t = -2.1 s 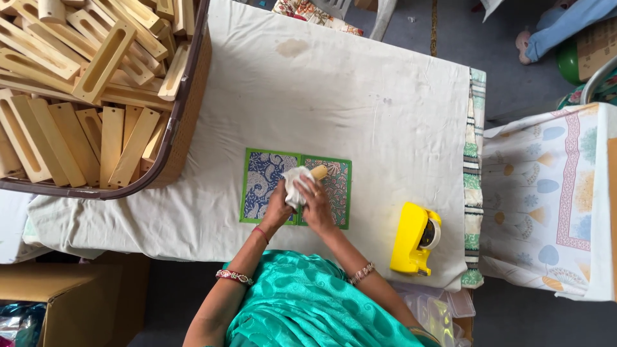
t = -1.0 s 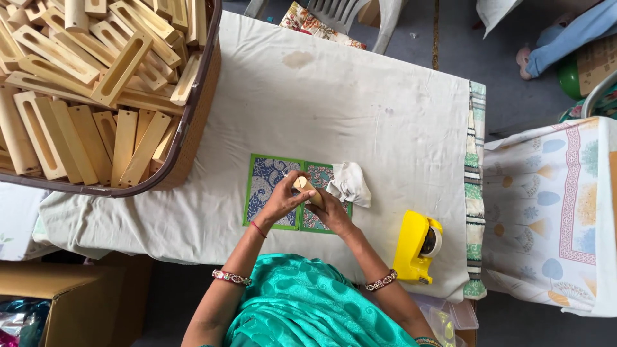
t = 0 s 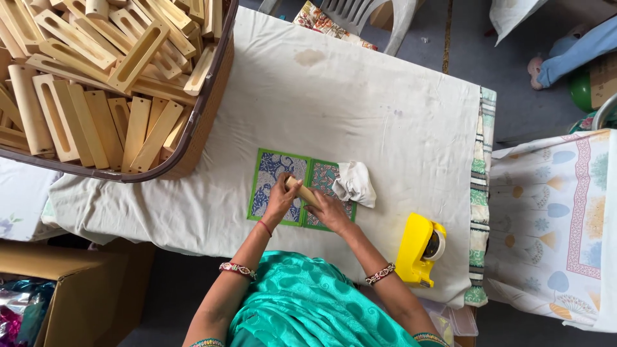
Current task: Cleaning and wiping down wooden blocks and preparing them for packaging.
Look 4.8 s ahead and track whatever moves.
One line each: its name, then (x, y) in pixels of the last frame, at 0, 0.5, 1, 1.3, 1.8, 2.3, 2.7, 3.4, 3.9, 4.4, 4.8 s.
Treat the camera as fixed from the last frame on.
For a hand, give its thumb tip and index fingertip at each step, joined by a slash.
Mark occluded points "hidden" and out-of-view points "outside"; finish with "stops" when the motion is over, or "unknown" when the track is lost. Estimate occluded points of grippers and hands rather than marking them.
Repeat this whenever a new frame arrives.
wooden block (paired halves): (304, 192) (282, 180) (277, 176) (275, 180) (274, 180) (273, 164) (267, 165) (277, 158) (281, 154) (261, 168) (261, 168)
left hand: (300, 180)/(295, 177) (266, 176)/(268, 169) (273, 183)/(269, 168) (274, 187)/(271, 169) (272, 190)/(271, 174) (257, 203)/(255, 192) (228, 216)/(225, 207) outside outside outside outside
right hand: (304, 207)/(309, 187) (297, 190)/(295, 174) (297, 187)/(288, 171) (296, 191)/(286, 175) (298, 190)/(290, 175) (293, 173)/(288, 157) (291, 171)/(286, 148) (297, 160)/(299, 130) (302, 157)/(305, 130) (262, 168)/(267, 149) outside

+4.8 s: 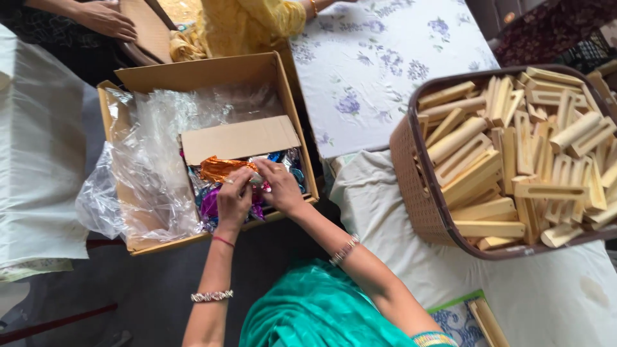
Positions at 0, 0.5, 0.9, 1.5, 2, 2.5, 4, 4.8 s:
orange and silver foil sheet: (229, 170) (277, 151) (322, 159) (329, 197) (312, 169) (312, 173) (406, 285) outside
blue foil sheet: hidden hidden hidden (357, 223) (317, 195) hidden (228, 181) hidden
left hand: (250, 184)/(249, 170) (263, 182)/(238, 156) (246, 182)/(241, 169) (260, 195)/(241, 168) (285, 208)/(284, 197) (283, 173)/(282, 167) (285, 184)/(279, 179) (447, 331)/(449, 335)
right hand: (264, 191)/(256, 160) (311, 156)/(306, 146) (375, 178)/(375, 166) (381, 207)/(382, 205) (361, 161)/(356, 156) (344, 185)/(361, 157) (426, 299)/(421, 291) (427, 345)/(447, 335)

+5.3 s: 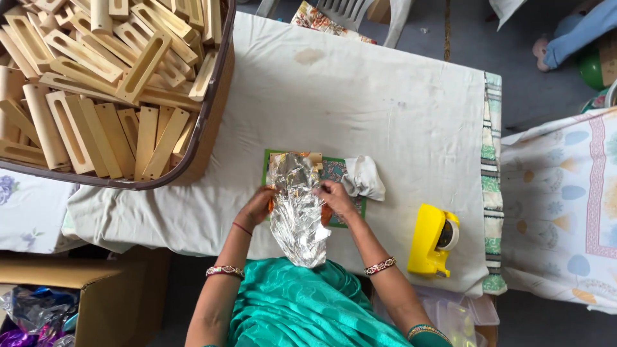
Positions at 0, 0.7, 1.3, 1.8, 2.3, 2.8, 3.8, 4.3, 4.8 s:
orange and silver foil sheet: (298, 209) (280, 180) (298, 205) (291, 204) (294, 207) (289, 203) (286, 209) (281, 194) (288, 198)
left hand: (279, 190)/(283, 188) (246, 179)/(249, 183) (296, 205)/(282, 175) (278, 192)/(283, 176) (295, 189)/(291, 187) (275, 172)/(275, 175) (285, 191)/(270, 162) (266, 165)/(266, 169) (260, 160)/(259, 162)
right hand: (312, 191)/(312, 186) (329, 186)/(329, 187) (328, 186)/(329, 181) (310, 188)/(306, 185) (306, 191)/(303, 187) (312, 194)/(309, 190) (300, 164)/(297, 160) (339, 165)/(359, 150) (330, 171)/(328, 172)

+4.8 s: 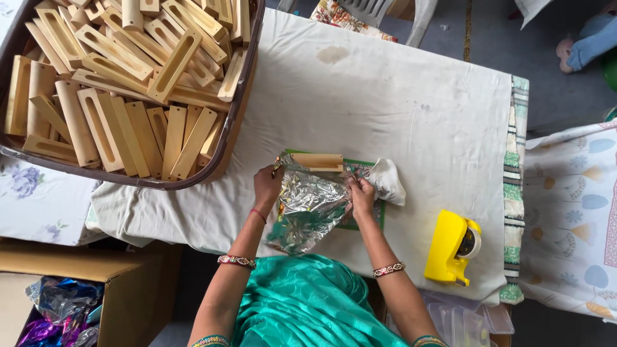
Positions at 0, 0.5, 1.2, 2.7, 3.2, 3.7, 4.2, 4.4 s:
orange and silver foil sheet: (308, 204) (292, 217) (261, 219) (307, 204) (311, 204) (308, 203) stops
left hand: (282, 166)/(280, 168) (262, 186)/(264, 187) (258, 196)/(264, 191) (290, 156)/(290, 160) (297, 166)/(286, 169) (285, 166)/(282, 169) (285, 187)/(280, 185) (280, 190)/(277, 190)
right hand: (350, 178)/(348, 179) (344, 154)/(348, 145) (316, 173)/(313, 155) (322, 182)/(327, 164) (322, 184)/(322, 166) stops

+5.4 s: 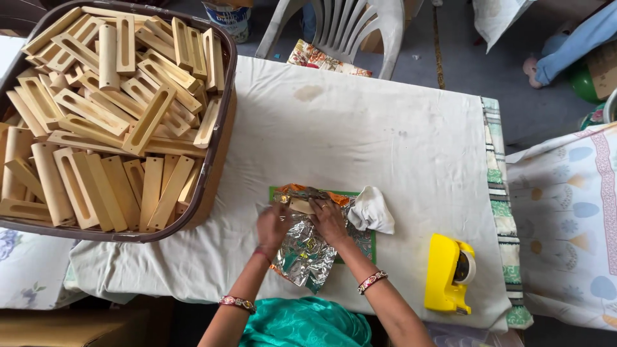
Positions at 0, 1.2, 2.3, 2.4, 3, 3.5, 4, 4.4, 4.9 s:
wooden block (paired halves): (304, 205) (304, 195) (316, 197) (316, 199) (317, 202) (317, 202) (308, 201) (302, 203) (298, 202)
left hand: (288, 211)/(284, 209) (291, 222)/(287, 190) (298, 219)/(297, 197) (296, 221)/(297, 199) (293, 225)/(296, 201) (291, 226)/(295, 202) (291, 223)/(292, 201) (298, 217)/(297, 202) (280, 215)/(277, 214)
right hand: (309, 215)/(310, 198) (324, 202)/(309, 185) (328, 206)/(332, 188) (330, 205)/(331, 186) (334, 196)/(326, 175) (343, 212)/(341, 209) (312, 201)/(312, 193) stops

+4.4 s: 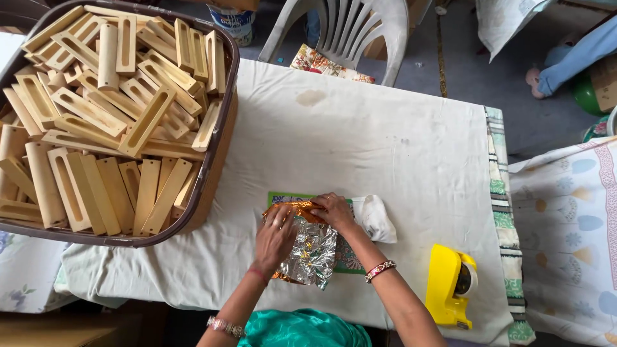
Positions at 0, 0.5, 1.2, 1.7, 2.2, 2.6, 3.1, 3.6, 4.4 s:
left hand: (296, 225)/(296, 209) (278, 222)/(275, 221) (287, 223)/(298, 202) (279, 215)/(278, 205) (291, 215)/(296, 207) (282, 218)/(280, 207) (273, 219)/(271, 208) (287, 232)/(283, 227) (268, 218)/(268, 209)
right hand: (312, 212)/(312, 201) (311, 213)/(312, 200) (336, 209)/(340, 195) (315, 217)/(316, 207) (315, 221)/(318, 217) (316, 215)/(314, 207) (314, 215)/(313, 208) (315, 216)/(314, 208) (313, 225)/(314, 216)

